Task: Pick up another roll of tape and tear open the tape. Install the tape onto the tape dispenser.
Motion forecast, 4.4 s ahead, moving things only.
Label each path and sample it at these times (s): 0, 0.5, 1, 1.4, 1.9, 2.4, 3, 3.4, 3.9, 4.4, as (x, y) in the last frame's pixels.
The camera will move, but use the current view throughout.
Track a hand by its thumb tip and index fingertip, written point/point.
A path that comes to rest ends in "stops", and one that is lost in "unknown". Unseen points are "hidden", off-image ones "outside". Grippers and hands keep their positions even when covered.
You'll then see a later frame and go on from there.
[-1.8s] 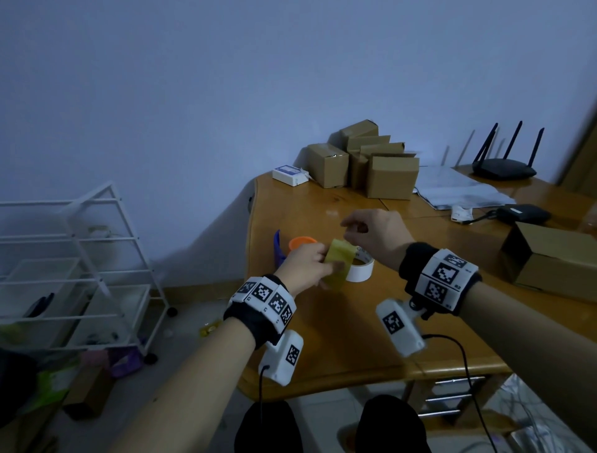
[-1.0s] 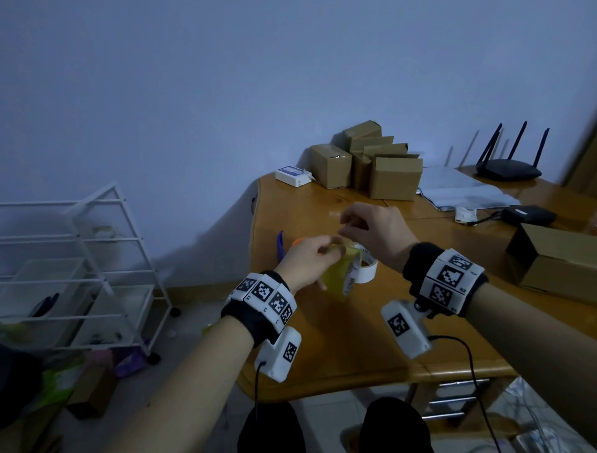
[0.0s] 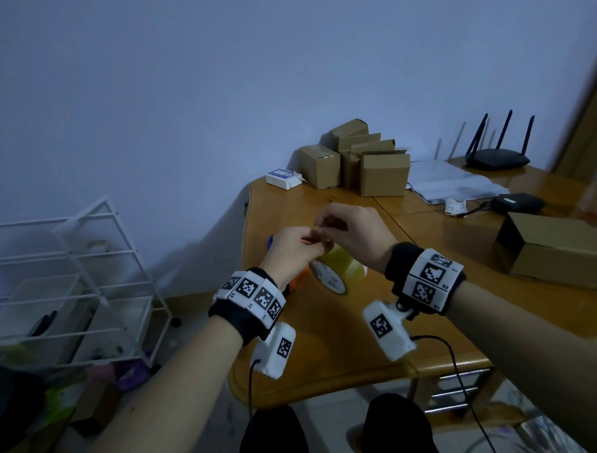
yellowish clear tape roll: (337, 268) (325, 250) (327, 244) (327, 253) (326, 261) (338, 256) (338, 256) (342, 249) (346, 255) (341, 263)
orange and blue tape dispenser: (295, 276) (295, 276) (295, 276) (295, 276) (295, 276) (295, 276) (295, 276) (293, 259) (300, 280) (308, 262)
left hand: (330, 240)/(331, 242) (313, 218)/(314, 232) (302, 224)/(301, 214) (291, 235)/(294, 237) (286, 236)/(288, 249) (296, 242)/(294, 244) (276, 221)/(285, 241) (302, 273)/(289, 255) (277, 278)/(287, 278) (288, 270)/(307, 253)
right hand: (321, 228)/(318, 225) (313, 241)/(319, 214) (320, 243)/(326, 215) (318, 258)/(319, 228) (321, 247)/(326, 229) (329, 232)/(330, 230) (329, 234)/(329, 230) (342, 222)/(341, 232) (344, 230)/(342, 233) (339, 236)/(337, 241)

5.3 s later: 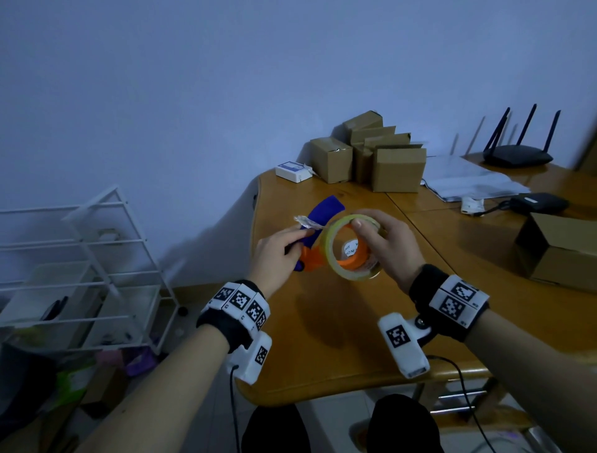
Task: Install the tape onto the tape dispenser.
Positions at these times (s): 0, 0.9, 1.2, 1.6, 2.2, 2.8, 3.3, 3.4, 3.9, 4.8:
yellowish clear tape roll: (353, 247) (360, 256) (371, 253) (374, 260) (375, 281) (373, 283) (374, 283) (374, 282) (381, 266) (361, 283)
orange and blue tape dispenser: (319, 241) (323, 252) (329, 251) (338, 256) (343, 263) (339, 263) (341, 265) (340, 264) (355, 247) (333, 265)
left hand: (297, 242)/(315, 229) (308, 244)/(315, 255) (317, 241)/(320, 240) (330, 241)/(326, 232) (334, 244)/(330, 238) (332, 244)/(331, 241) (334, 243)/(332, 245) (335, 242)/(333, 242) (337, 266)/(325, 218) (327, 272)/(333, 245)
right hand: (355, 220)/(351, 215) (360, 230)/(356, 221) (376, 225)/(366, 221) (364, 235)/(359, 226) (357, 250)/(349, 252) (349, 255)/(350, 256) (349, 255)/(343, 257) (351, 252)/(345, 255) (368, 234)/(366, 243) (353, 239)/(345, 249)

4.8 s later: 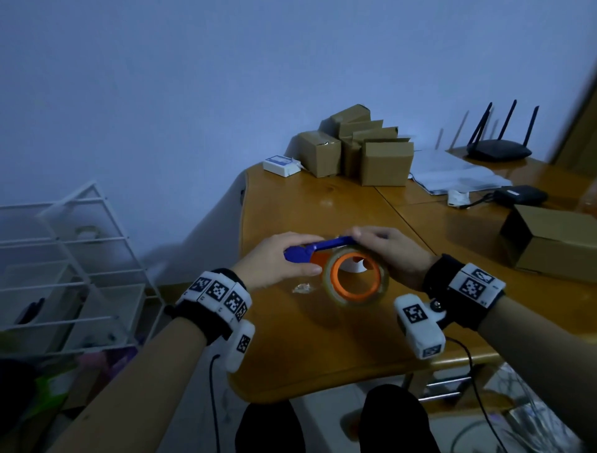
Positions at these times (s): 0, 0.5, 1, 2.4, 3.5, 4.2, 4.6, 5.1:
yellowish clear tape roll: (355, 276) (353, 272) (352, 271) (352, 249) (360, 283) (365, 290) (367, 290) (374, 288)
orange and blue tape dispenser: (328, 259) (327, 258) (338, 252) (329, 221) (335, 252) (339, 257) (339, 259) (341, 261)
left hand: (322, 266)/(326, 238) (322, 262)/(325, 237) (347, 254)/(347, 235) (315, 246)/(310, 242) (312, 255)/(300, 265) (323, 266)/(304, 255) (315, 262)/(302, 261) (311, 261)/(299, 263)
right hand: (348, 232)/(339, 242) (351, 233)/(343, 238) (353, 231)/(344, 236) (355, 229)/(354, 227) (349, 266)/(341, 249) (351, 271)/(347, 257) (352, 272)/(346, 257) (358, 271)/(349, 254)

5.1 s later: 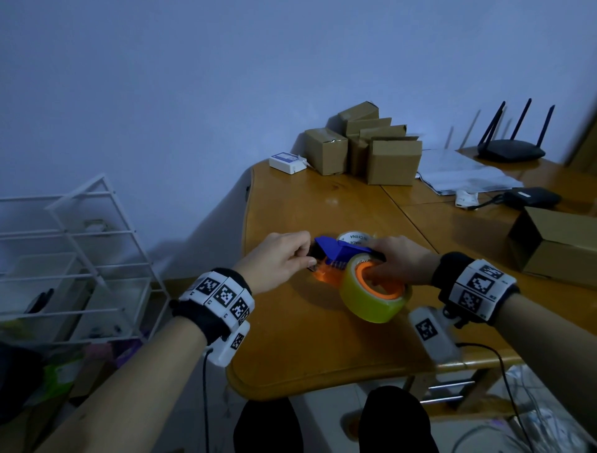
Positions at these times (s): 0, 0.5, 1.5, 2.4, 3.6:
yellowish clear tape roll: (375, 289) (387, 286) (381, 270) (362, 301) (364, 304)
orange and blue tape dispenser: (342, 261) (348, 265) (347, 256) (327, 289) (330, 290)
left hand: (312, 259)/(299, 261) (315, 265)/(321, 251) (306, 230)/(316, 227) (311, 274)/(326, 268) (315, 272)/(323, 275)
right hand: (358, 271)/(350, 253) (369, 267)/(357, 251) (365, 250)/(352, 232) (351, 281)/(348, 272) (363, 265)/(357, 269)

